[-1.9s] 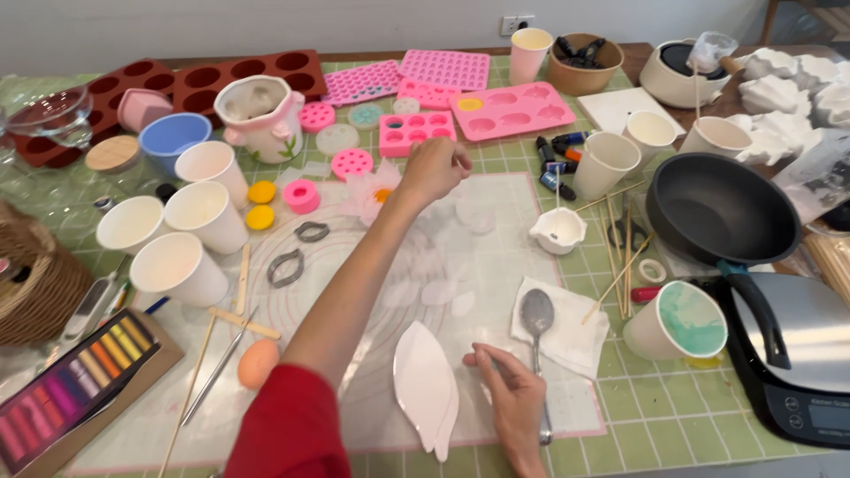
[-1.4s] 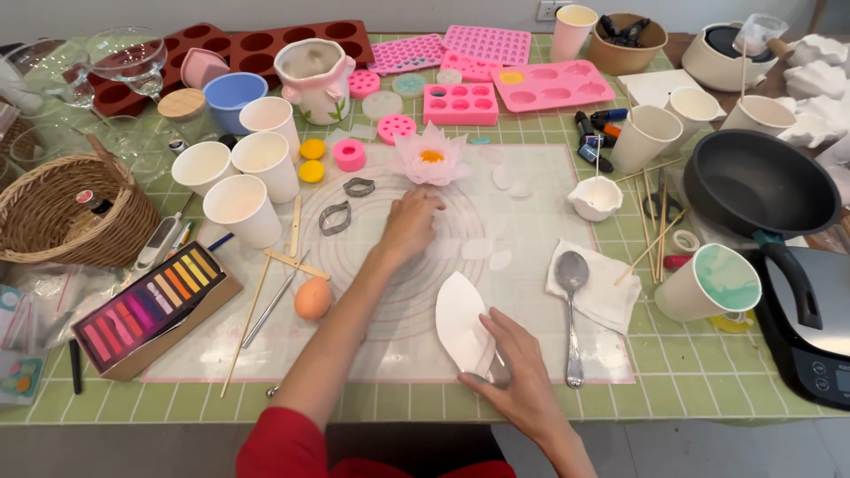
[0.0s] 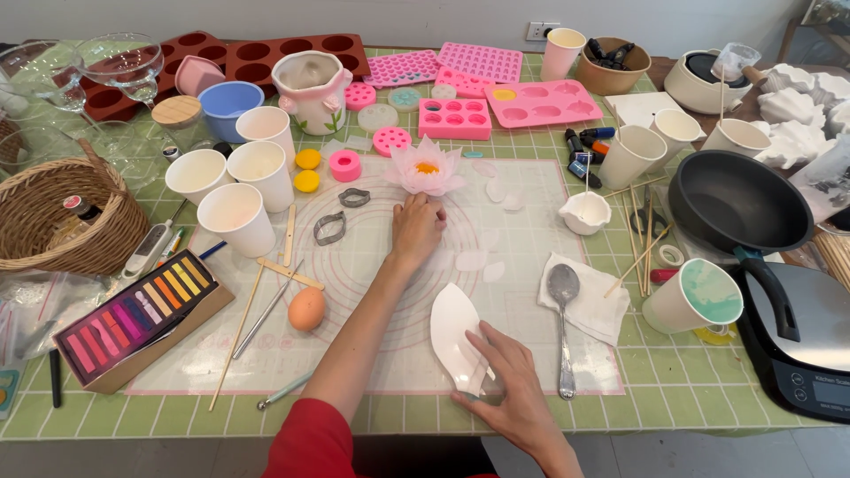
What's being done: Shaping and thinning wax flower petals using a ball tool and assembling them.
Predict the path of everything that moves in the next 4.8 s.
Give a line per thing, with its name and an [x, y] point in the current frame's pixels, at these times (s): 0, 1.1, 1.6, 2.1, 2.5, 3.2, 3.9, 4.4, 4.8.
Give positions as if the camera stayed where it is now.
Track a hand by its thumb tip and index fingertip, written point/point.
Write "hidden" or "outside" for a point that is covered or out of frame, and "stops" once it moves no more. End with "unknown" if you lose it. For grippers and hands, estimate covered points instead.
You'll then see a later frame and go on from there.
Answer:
white leaf-shaped silicone veiner, top half: [457, 336] [482, 296] [477, 298] [475, 298] [474, 300] [466, 307] [464, 325] stops
translucent pale pink wax petal: [442, 222] [466, 340] [469, 338] [469, 339] [469, 336] [472, 344] hidden hidden hidden
left hand: [442, 225]/[441, 221] [468, 340]/[470, 337] [468, 341]/[469, 331] [471, 336]/[472, 332] [464, 336]/[466, 324] [477, 367]/[470, 338] [449, 354]/[453, 333] [448, 354]/[452, 339] [447, 356]/[451, 342]
right hand: [457, 398]/[469, 333] [514, 291]/[508, 296] [510, 299]/[502, 301] [509, 304]/[502, 305] [510, 308]/[503, 309] [501, 327]/[493, 323] [481, 385]/[476, 360] [488, 389]/[476, 364] [486, 395]/[476, 369]

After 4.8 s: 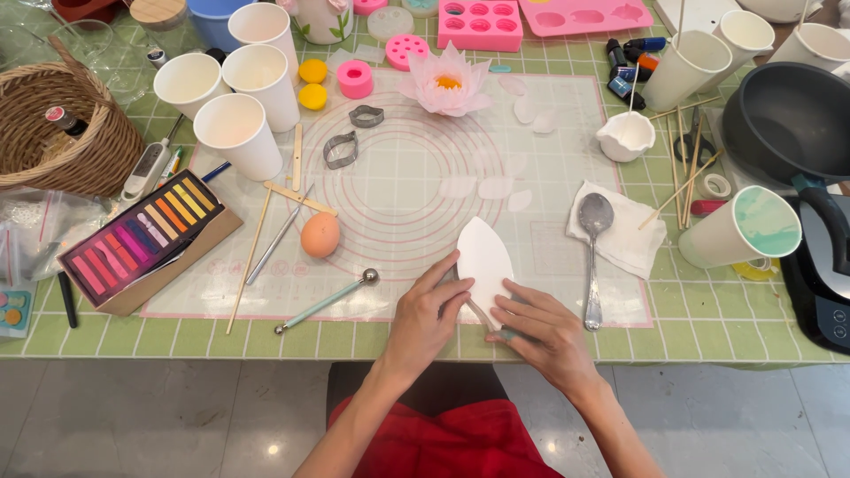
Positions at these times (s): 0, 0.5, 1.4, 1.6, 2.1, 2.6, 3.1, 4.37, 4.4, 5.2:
left hand: [467, 295]/[470, 281] [469, 298]/[472, 284] [481, 321]/[485, 310] [480, 323]/[485, 313] [494, 345]/[490, 332] [492, 342]/[495, 318] [483, 322]/[497, 314] [490, 309]/[487, 308] [489, 310]/[487, 307] [482, 298]/[485, 297]
right hand: [506, 335]/[497, 309] [508, 338]/[499, 312] [513, 344]/[502, 309] [511, 343]/[503, 314] [527, 350]/[495, 312] [513, 334]/[505, 311] [512, 335]/[506, 305] [520, 312]/[510, 295] [520, 311]/[511, 295] [520, 304]/[507, 286]

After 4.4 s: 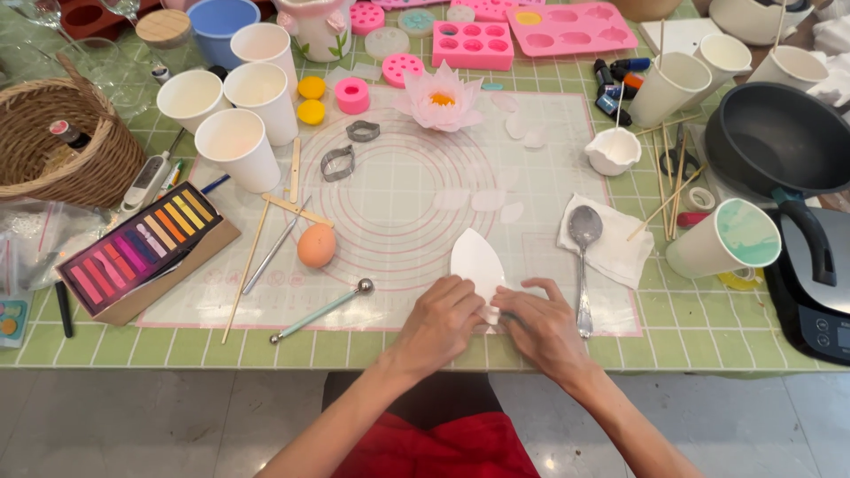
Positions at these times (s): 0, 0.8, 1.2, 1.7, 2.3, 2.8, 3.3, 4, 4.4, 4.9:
left hand: [478, 317]/[476, 314] [471, 306]/[474, 304] [470, 318]/[478, 297] [466, 298]/[472, 296] [459, 304]/[471, 298] [458, 296]/[470, 290] [467, 296]/[473, 292] [474, 303]/[481, 278] [489, 328]/[482, 279] [478, 300]/[480, 295]
right hand: [508, 318]/[499, 303] [508, 311]/[495, 294] [511, 307]/[496, 294] [501, 313]/[492, 284] [506, 306]/[491, 287] [508, 300]/[491, 281] [508, 297]/[490, 280] [511, 288]/[489, 277] [513, 292]/[489, 279] [500, 300]/[486, 278]

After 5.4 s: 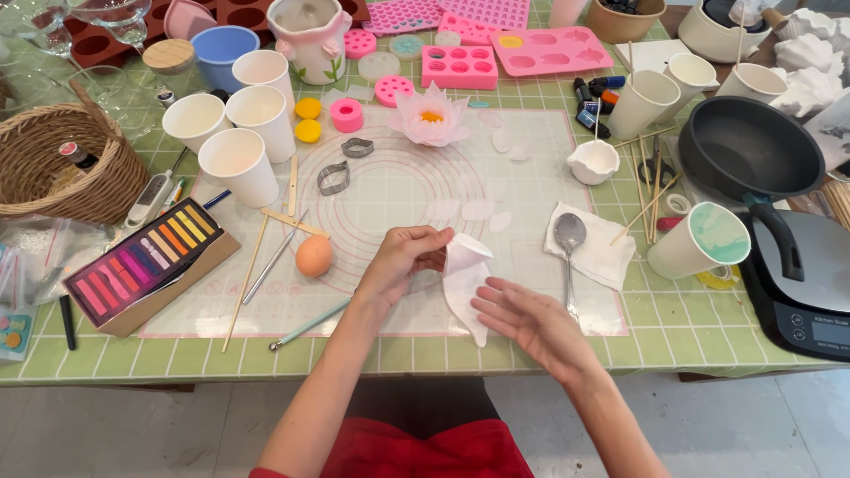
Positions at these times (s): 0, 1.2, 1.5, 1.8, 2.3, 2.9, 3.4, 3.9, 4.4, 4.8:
white leaf-shaped silicone veiner, top half: [465, 252] [478, 255] [475, 262] [453, 281] stops
translucent pale pink wax petal: [465, 287] [484, 294] [519, 303] [523, 316] [510, 312] [499, 311] [489, 310] [499, 312] [505, 302] [505, 306]
teal-handled metal ball tool: [313, 324] [313, 324] [313, 324] [313, 324] [313, 324] [313, 324] [313, 324] [313, 324] [323, 315] [468, 329]
left hand: [447, 232]/[452, 248] [494, 267]/[482, 275] [482, 269]/[474, 269] [514, 301]/[516, 301] [515, 315]/[505, 306] [518, 300]/[514, 298] [479, 302]/[469, 290] [495, 320]/[481, 311] [328, 322]/[317, 310] [470, 337]/[458, 337]
right hand: [510, 289]/[487, 284] [498, 306]/[489, 291] [529, 327]/[523, 287] [529, 342]/[525, 289] [570, 273]/[501, 245] [553, 286]/[511, 245] [535, 261]/[461, 249] [552, 281]/[491, 245] [559, 266]/[489, 239] [560, 268]/[492, 241]

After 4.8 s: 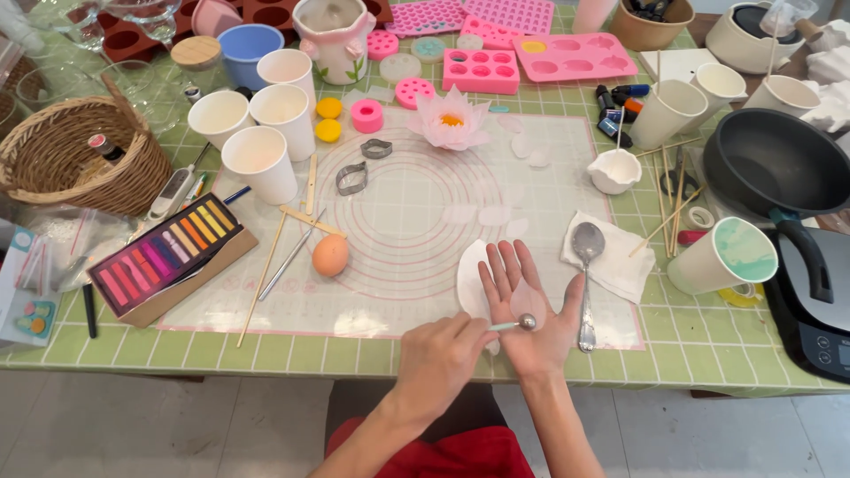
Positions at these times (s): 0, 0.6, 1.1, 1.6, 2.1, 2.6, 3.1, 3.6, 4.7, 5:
translucent pale pink wax petal: [527, 307] [533, 318] [535, 317] [536, 315] [536, 314] [541, 314] [545, 315] [544, 317] [554, 317] [545, 324]
teal-handled metal ball tool: [489, 328] [488, 323] [489, 313] [502, 327] [497, 315] [496, 319] [497, 310] [506, 325] [504, 332] [497, 325]
left hand: [491, 336]/[479, 336] [488, 329]/[473, 335] [493, 316]/[473, 322] [504, 331]/[487, 337] [498, 317]/[480, 328] [502, 324]/[481, 330] [491, 311]/[491, 319] [514, 329]/[490, 337] [508, 336]/[494, 340] [496, 323]/[484, 338]
right hand: [586, 271]/[515, 241] [591, 280]/[517, 257] [587, 279]/[514, 258] [592, 283]/[519, 258] [593, 280]/[523, 256] [606, 285]/[528, 250] [611, 283]/[547, 244] [615, 291]/[529, 258] [627, 293]/[545, 254] [609, 290]/[531, 261]

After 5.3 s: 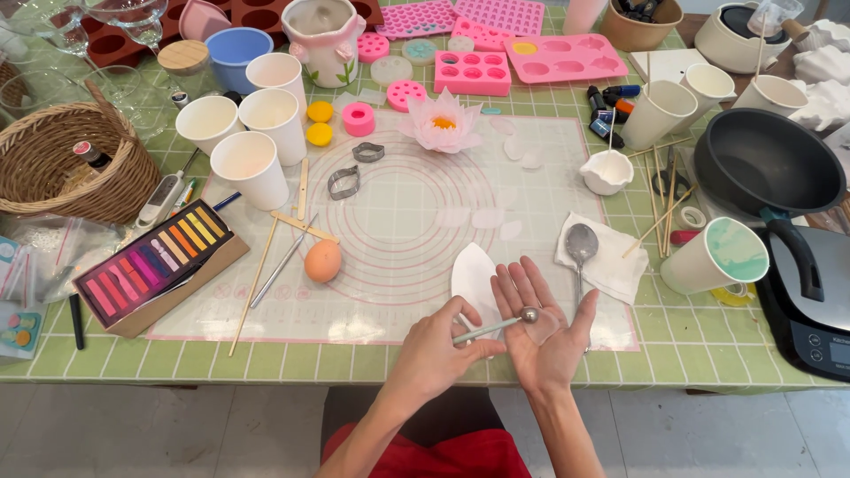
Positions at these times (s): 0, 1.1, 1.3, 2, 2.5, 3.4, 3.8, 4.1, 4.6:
translucent pale pink wax petal: [539, 325] [496, 308] [487, 310] [486, 302] [484, 302] [492, 298] [496, 298] [497, 296] [504, 283]
teal-handled metal ball tool: [491, 328] [362, 293] stops
left hand: [497, 338]/[472, 324] [423, 287]/[414, 279] [478, 298]/[465, 291] [476, 287]/[462, 289] [476, 305]/[485, 288] [484, 282]/[487, 283] [482, 276]/[491, 274] [487, 272]/[494, 270] [494, 265]/[499, 244]
right hand: [600, 289]/[521, 262] [525, 263]/[482, 239] [512, 267]/[470, 241] [489, 292]/[479, 286] [484, 303]/[468, 299] [494, 294]/[480, 287] [505, 289]/[486, 276] [507, 287]/[489, 269] [512, 282]/[506, 267]

